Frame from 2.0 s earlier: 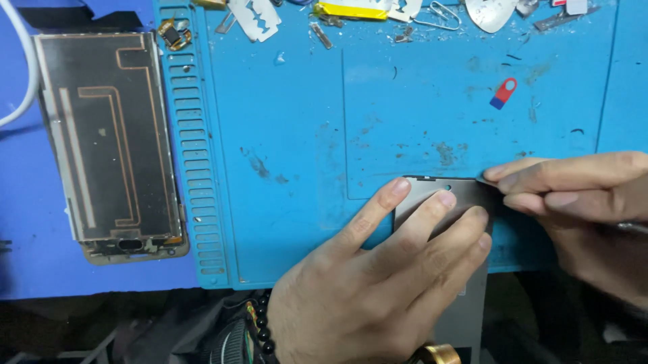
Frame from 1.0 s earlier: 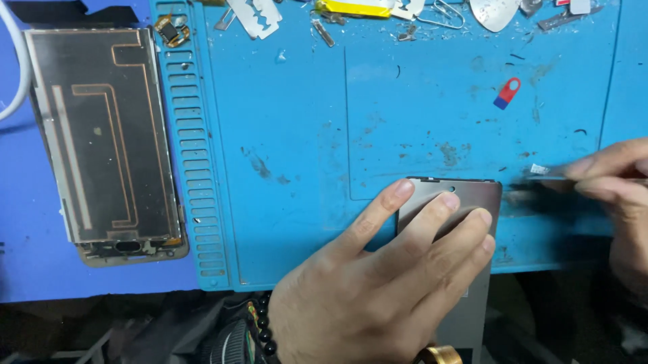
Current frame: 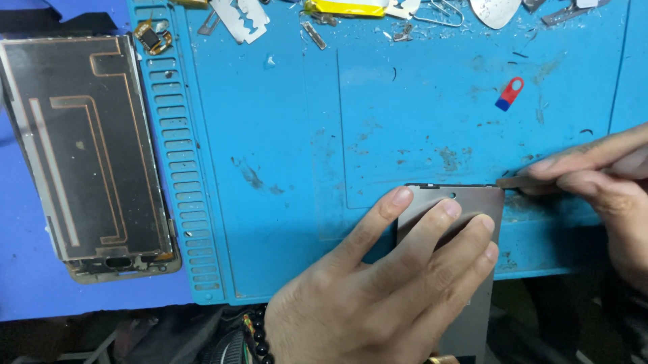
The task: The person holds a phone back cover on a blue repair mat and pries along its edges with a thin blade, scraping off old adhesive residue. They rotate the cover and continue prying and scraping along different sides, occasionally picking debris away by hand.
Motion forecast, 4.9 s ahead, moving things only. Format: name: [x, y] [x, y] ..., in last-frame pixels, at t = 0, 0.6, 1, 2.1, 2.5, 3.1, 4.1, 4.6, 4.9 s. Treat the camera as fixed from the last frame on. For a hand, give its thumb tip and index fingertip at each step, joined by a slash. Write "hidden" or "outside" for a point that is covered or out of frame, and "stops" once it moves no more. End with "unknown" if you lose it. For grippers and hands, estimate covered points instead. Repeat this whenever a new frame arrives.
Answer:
thin metal blade tool: [529, 182] [526, 179] [509, 182] [528, 186] [519, 194] [549, 173] [515, 195] [580, 196] [616, 193]
gray phone back cover: [448, 280] [444, 282] [448, 284] [448, 286] [450, 288] [448, 292] [450, 297] [450, 307] [448, 305]
left hand: [470, 325]/[492, 251] [457, 287]/[492, 249] [456, 288]/[493, 246] [459, 284]/[494, 248] [460, 282]/[494, 246] [465, 285]/[498, 249] [465, 277]/[501, 243] [463, 298]/[501, 263] [461, 296]/[500, 262]
right hand: [585, 169]/[558, 162] [571, 183]/[544, 175] [555, 183]/[528, 176] [579, 178]/[548, 176] [551, 205]/[586, 199] [583, 168]/[541, 168] [546, 256]/[529, 227] [572, 208]/[590, 207] [632, 227]/[594, 224]

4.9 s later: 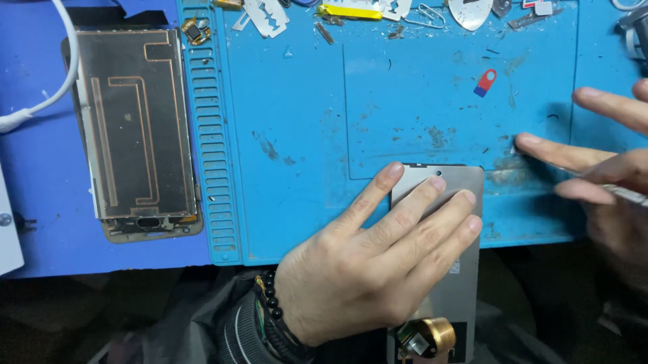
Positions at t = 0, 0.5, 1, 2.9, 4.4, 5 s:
thin metal blade tool: [577, 175] [523, 157] [544, 188] [553, 191] [502, 182] [507, 182]
gray phone back cover: [434, 261] [438, 248] [435, 249] [438, 257] [431, 245] [435, 250]
left hand: [445, 254]/[475, 220] [449, 247]/[476, 214] [450, 245]/[475, 215] [451, 254]/[484, 221] [456, 278]/[466, 218] [458, 285]/[471, 221]
right hand: [589, 200]/[562, 205] [571, 154]/[546, 148] [545, 200]/[558, 201] [611, 187]/[589, 179] [540, 179]/[509, 173] [548, 179]/[515, 177]

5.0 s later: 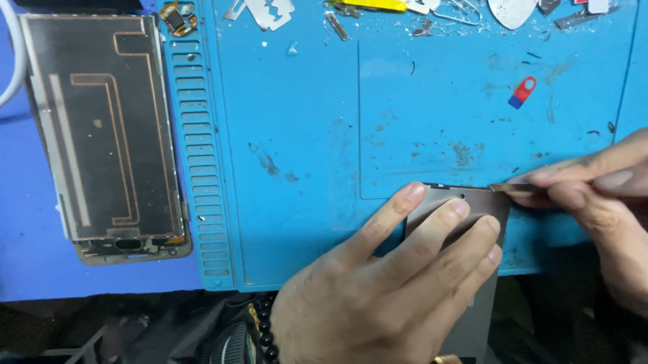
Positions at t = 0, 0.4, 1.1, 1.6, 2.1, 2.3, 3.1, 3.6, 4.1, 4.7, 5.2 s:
thin metal blade tool: [521, 188] [494, 184] [501, 186] [502, 188] [504, 190] [522, 190] [514, 188] [507, 189] [499, 187] [527, 173] [517, 175]
left hand: [481, 331]/[494, 248] [461, 277]/[492, 247] [469, 282]/[494, 244] [467, 285]/[497, 242] [472, 275]/[497, 245] [477, 278]/[499, 246] [473, 279]/[500, 243] [470, 272]/[496, 242] [468, 278]/[496, 239] [460, 275]/[500, 244] [463, 276]/[488, 236]
right hand: [569, 187]/[530, 182] [528, 184]/[509, 185] [543, 185]/[565, 182] [538, 183]/[544, 196] [537, 185]/[538, 196] [553, 190]/[532, 191] [552, 188]/[561, 186] [546, 197]/[572, 191] [527, 180]/[528, 203] [572, 169]/[550, 169] [560, 175]/[525, 171]

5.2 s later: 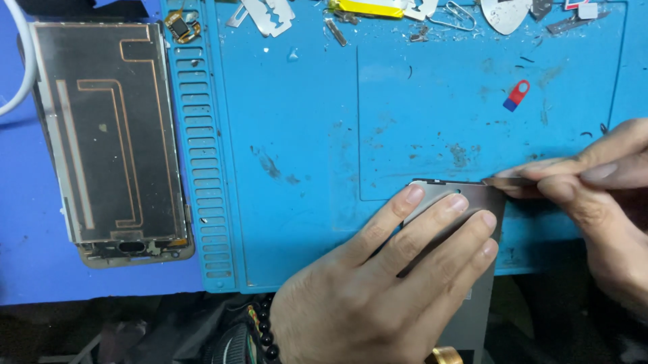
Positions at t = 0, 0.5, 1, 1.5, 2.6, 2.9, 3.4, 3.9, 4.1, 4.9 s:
thin metal blade tool: [516, 182] [508, 185] [494, 188] [497, 186] [504, 188] [519, 189] [517, 191] [514, 186] [519, 187] [511, 185]
left hand: [464, 280]/[489, 241] [470, 307]/[481, 242] [471, 313]/[481, 245] [461, 272]/[482, 243] [478, 338]/[486, 248] [477, 327]/[486, 245] [473, 328]/[486, 245] [473, 329]/[485, 248] [470, 313]/[486, 247] [461, 283]/[486, 245]
right hand: [558, 182]/[524, 178] [542, 183]/[526, 192] [527, 183]/[522, 190] [527, 182]/[528, 190] [541, 188]/[537, 194] [552, 194]/[525, 187] [553, 194]/[526, 192] [549, 183]/[523, 180] [556, 189]/[526, 183] [543, 181]/[525, 189]

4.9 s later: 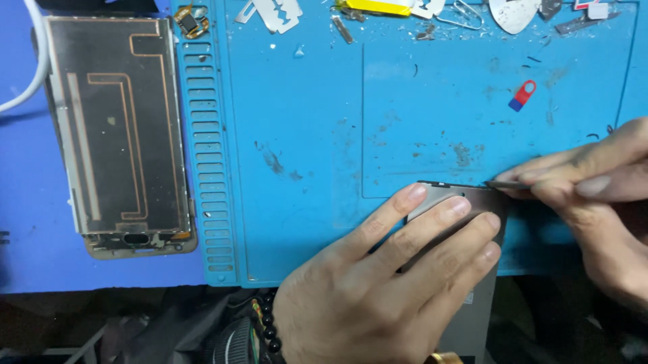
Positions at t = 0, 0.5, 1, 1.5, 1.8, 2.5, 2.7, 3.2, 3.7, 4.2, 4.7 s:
thin metal blade tool: [516, 186] [522, 191] [525, 189] [524, 193] [509, 194] [513, 202] [577, 194] [537, 197] [533, 199] stops
left hand: [466, 282]/[491, 244] [470, 296]/[492, 246] [480, 333]/[491, 244] [475, 318]/[490, 249] [473, 320]/[486, 249] [474, 329]/[487, 250] [478, 338]/[490, 249] [466, 289]/[491, 250] [481, 343]/[493, 246] stops
right hand: [549, 182]/[531, 190] [555, 191]/[534, 194] [558, 189]/[533, 190] [560, 192]/[533, 190] [541, 194]/[534, 201] [563, 214]/[581, 204] [628, 206]/[603, 187] [567, 199]/[539, 195] [565, 199]/[542, 199] [567, 202]/[542, 204] [559, 206]/[537, 198]

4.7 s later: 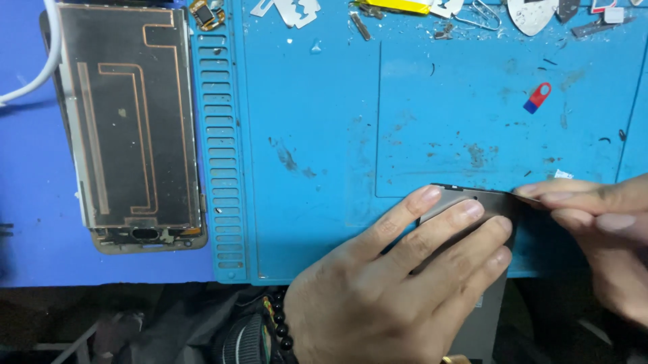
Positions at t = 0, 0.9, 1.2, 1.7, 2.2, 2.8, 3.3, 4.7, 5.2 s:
thin metal blade tool: [537, 203] [523, 201] [536, 213] [544, 202] [545, 204] [516, 202] [518, 203] [514, 194] [518, 194]
left hand: [496, 340]/[504, 252] [496, 333]/[502, 250] [506, 344]/[511, 249] [500, 346]/[508, 251] [487, 295]/[508, 253] [494, 335]/[503, 250] [499, 343]/[506, 246] [481, 285]/[507, 254] [486, 280]/[510, 250]
right hand: [566, 209]/[543, 201] [550, 210]/[530, 205] [579, 227]/[557, 218] [578, 204]/[552, 203] [580, 208]/[572, 209] [552, 215]/[553, 206] [548, 211]/[544, 215] [551, 198]/[565, 191] [562, 203]/[584, 194]

